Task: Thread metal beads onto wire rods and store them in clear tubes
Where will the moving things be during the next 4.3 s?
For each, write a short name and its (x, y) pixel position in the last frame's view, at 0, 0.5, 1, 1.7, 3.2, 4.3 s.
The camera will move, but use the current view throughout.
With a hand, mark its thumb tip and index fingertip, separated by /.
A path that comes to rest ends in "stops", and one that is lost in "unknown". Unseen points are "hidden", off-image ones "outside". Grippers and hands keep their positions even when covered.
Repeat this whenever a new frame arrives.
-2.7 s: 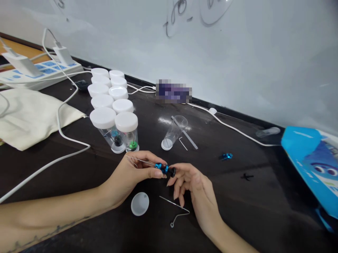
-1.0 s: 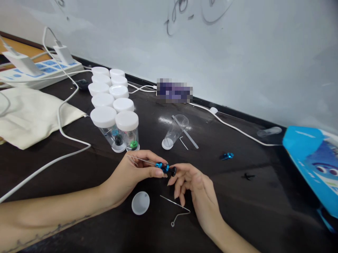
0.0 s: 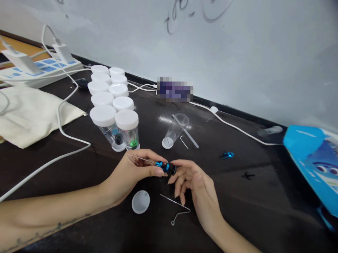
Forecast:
wire rod with blue and black beads: (164, 166) (164, 167) (164, 166) (164, 166) (164, 167) (169, 172)
left hand: (166, 171)/(165, 162) (166, 171)/(165, 162) (165, 172)/(165, 163) (167, 171)/(166, 162) (166, 172)/(165, 163) (154, 176)/(158, 164)
right hand: (195, 169)/(172, 165) (195, 169)/(172, 167) (195, 169)/(172, 167) (195, 169)/(171, 167) (196, 169)/(171, 167) (175, 179)/(173, 184)

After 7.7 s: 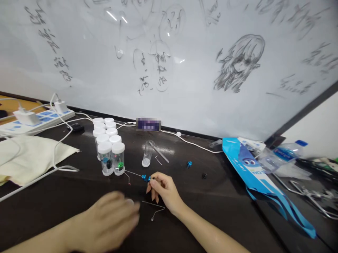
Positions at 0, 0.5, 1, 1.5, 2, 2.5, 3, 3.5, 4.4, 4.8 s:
wire rod with blue and black beads: (146, 178) (145, 180) (144, 181) (142, 183) (142, 185) (141, 188) (141, 191) (143, 195) (141, 196) (141, 197)
clear tube with green bead: (119, 162) (119, 162) (139, 156) (141, 154) (144, 151) (110, 168) (103, 173) (104, 176) stops
white tube lid: (118, 148) (118, 148) (146, 145) (145, 147) (149, 144) (105, 153) (133, 173) (149, 177) (97, 160) (99, 160)
empty clear tube: (147, 155) (147, 155) (163, 157) (173, 172) stops
left hand: (129, 210)/(140, 200) (134, 181)/(133, 165) (127, 178)/(129, 171) (142, 159)/(143, 158) (142, 156)/(144, 150) (114, 173)/(106, 155) (111, 178)/(93, 178) unknown
right hand: (150, 179)/(149, 186) (148, 181)/(148, 187) (147, 182)/(147, 188) (146, 183)/(146, 190) (145, 185)/(146, 189) (146, 186)/(146, 194) (147, 189)/(148, 196) (149, 191)/(149, 199) (147, 193)/(148, 199) (147, 194)/(148, 200)

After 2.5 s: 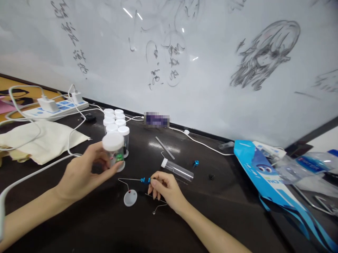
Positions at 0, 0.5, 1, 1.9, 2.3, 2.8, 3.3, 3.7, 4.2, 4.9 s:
wire rod with blue and black beads: (145, 181) (145, 184) (147, 187) (145, 189) (145, 189) (144, 189) (144, 190) (144, 190) (144, 189) (149, 178)
clear tube with green bead: (117, 157) (110, 161) (110, 165) stops
white tube lid: (112, 141) (138, 165) (154, 170) (104, 146) (107, 147) (108, 148) (107, 149) (106, 150) (105, 150) (105, 147)
left hand: (120, 162)/(114, 144) (117, 167)/(100, 165) unknown
right hand: (150, 179)/(150, 187) (151, 182)/(151, 190) (153, 184)/(153, 192) (151, 186)/(151, 193) (151, 187)/(152, 193) (151, 187)/(151, 194) (150, 188)/(151, 194) (150, 188)/(151, 194) (150, 188)/(150, 193) (156, 176)/(155, 185)

